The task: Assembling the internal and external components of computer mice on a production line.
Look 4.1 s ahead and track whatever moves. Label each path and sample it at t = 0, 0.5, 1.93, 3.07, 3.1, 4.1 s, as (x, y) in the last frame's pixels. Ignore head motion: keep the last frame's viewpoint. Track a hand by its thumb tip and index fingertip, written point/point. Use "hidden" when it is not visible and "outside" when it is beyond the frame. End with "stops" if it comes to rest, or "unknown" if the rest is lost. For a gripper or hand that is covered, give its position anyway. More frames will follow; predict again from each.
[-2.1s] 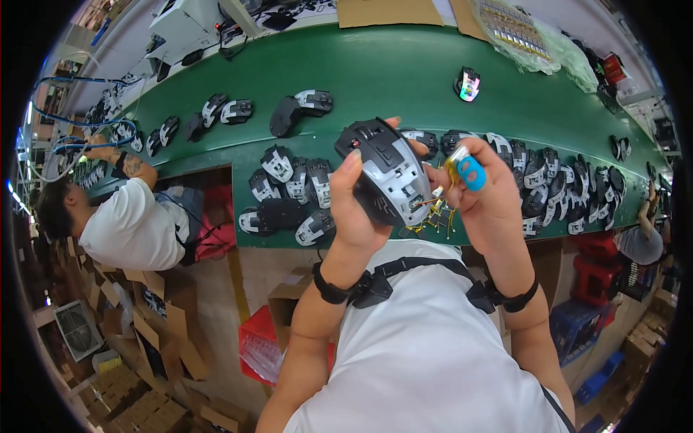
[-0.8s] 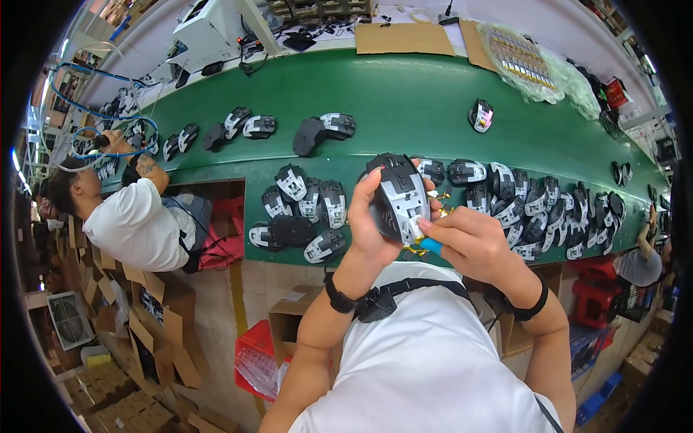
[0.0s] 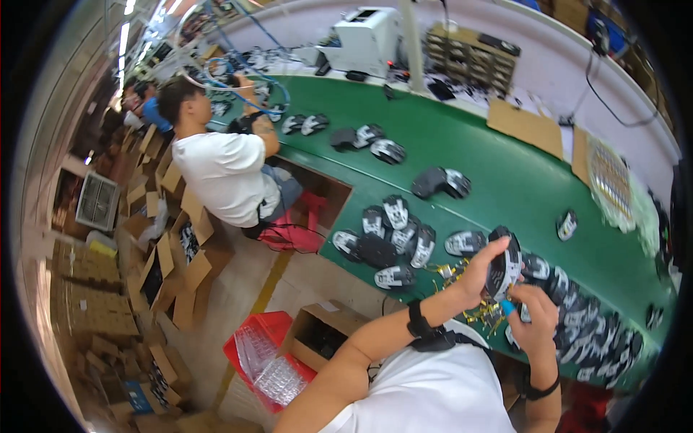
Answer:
black and silver computer mouse: (502, 263) (501, 260) (532, 236) (555, 199) stops
black and silver computer mouse: (455, 183) (455, 183) (455, 183) (455, 183) (455, 183) (453, 221)
small yellow-taped battery with wires: hidden hidden (518, 271) (537, 230) stops
left hand: (503, 241)/(519, 259) (489, 228)/(512, 239) (508, 239)/(528, 212) (524, 200)/(523, 185) (516, 199)/(516, 180) (495, 201)/(505, 213)
right hand: (513, 305)/(515, 293) (520, 283)/(520, 274) (519, 277)/(512, 265) (523, 290)/(522, 288) (522, 291)/(521, 288) (514, 257)/(513, 254)

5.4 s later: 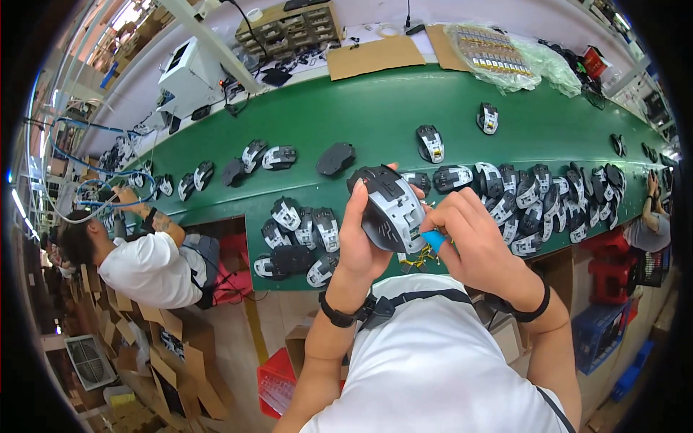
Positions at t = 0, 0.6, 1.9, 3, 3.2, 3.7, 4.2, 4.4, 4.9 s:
black and silver computer mouse: (390, 209) (396, 216) (394, 211) (384, 215) (392, 206) (386, 193) (386, 191) (388, 192) (393, 198)
small yellow-taped battery with wires: hidden hidden hidden (425, 220) (437, 208) hidden hidden hidden hidden
left hand: (356, 181)/(395, 164) (351, 190)/(394, 187) (346, 192)/(388, 191) (345, 190)/(388, 179) (360, 198)/(390, 158) (433, 181)/(436, 134) (436, 177)/(441, 134) (436, 174)/(441, 136) (447, 187)/(450, 143)
right hand: (445, 238)/(432, 227) (423, 244)/(417, 237) (428, 243)/(411, 235) (427, 255)/(418, 233) (428, 243)/(422, 232) (455, 214)/(440, 213) (463, 212)/(444, 209) (462, 213)/(442, 210) (455, 218)/(435, 215)

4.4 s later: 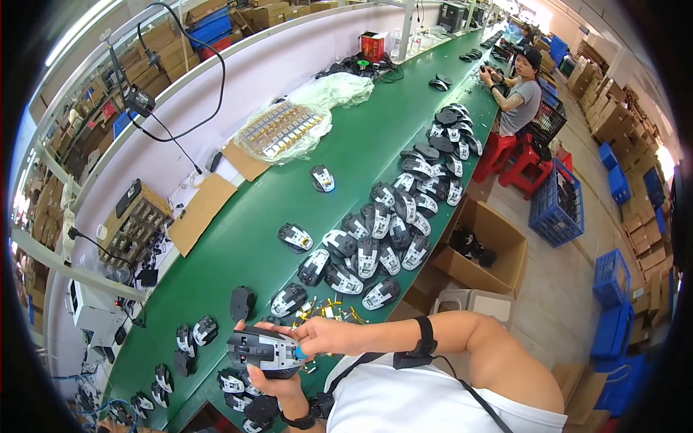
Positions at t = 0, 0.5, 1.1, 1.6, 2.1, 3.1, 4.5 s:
black and silver computer mouse: (266, 352) (276, 354) (276, 335) (271, 332) (272, 331) (283, 331) (287, 338)
left hand: (247, 366)/(242, 321) (259, 369)/(250, 322) (245, 339)/(254, 308) (242, 332)/(258, 304) (240, 328)/(262, 307) (247, 325)/(275, 307) (253, 329)/(279, 313)
right hand: (302, 352)/(292, 356) (306, 353)/(295, 358) (297, 322)/(292, 300) (297, 336)/(288, 329) (300, 334)/(280, 319) (315, 345)/(295, 337) (310, 347)/(306, 340)

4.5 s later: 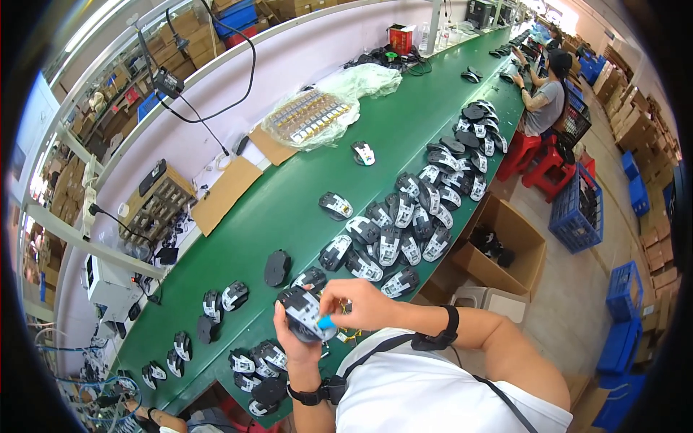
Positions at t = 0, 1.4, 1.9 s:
black and silver computer mouse: (306, 314) (270, 330) (262, 336)
left hand: (273, 302)/(301, 288) (236, 332)/(261, 304) (232, 341)/(252, 318)
right hand: (328, 324)/(326, 316) (303, 335)/(291, 333) (313, 356)/(276, 346)

